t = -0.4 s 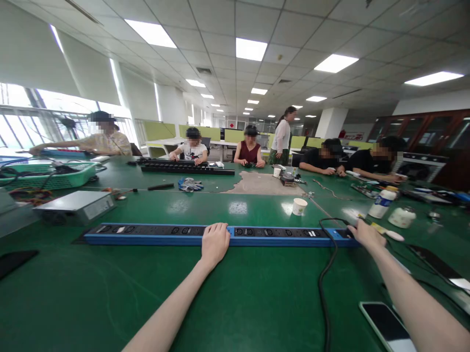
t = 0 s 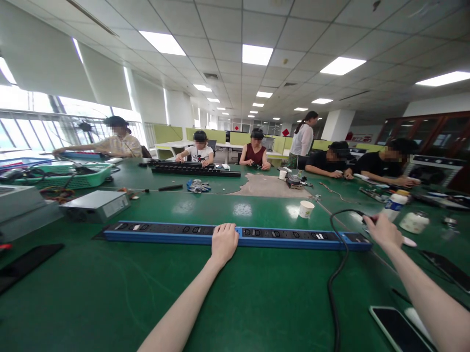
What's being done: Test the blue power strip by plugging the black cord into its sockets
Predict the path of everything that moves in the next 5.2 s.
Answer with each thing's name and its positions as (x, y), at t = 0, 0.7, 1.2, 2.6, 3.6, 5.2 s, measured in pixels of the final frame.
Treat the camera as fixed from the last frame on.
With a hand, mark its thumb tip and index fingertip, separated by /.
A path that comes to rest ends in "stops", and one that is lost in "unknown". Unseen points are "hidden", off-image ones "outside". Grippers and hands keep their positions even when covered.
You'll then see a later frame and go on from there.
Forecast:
black power cord with plug: (323, 275) (292, 268) (171, 275) (183, 272) (223, 260) hidden
left hand: (236, 230)/(239, 227) (253, 245)/(259, 235) (153, 216)/(149, 216) (154, 225)/(146, 226) (165, 217)/(167, 218) unknown

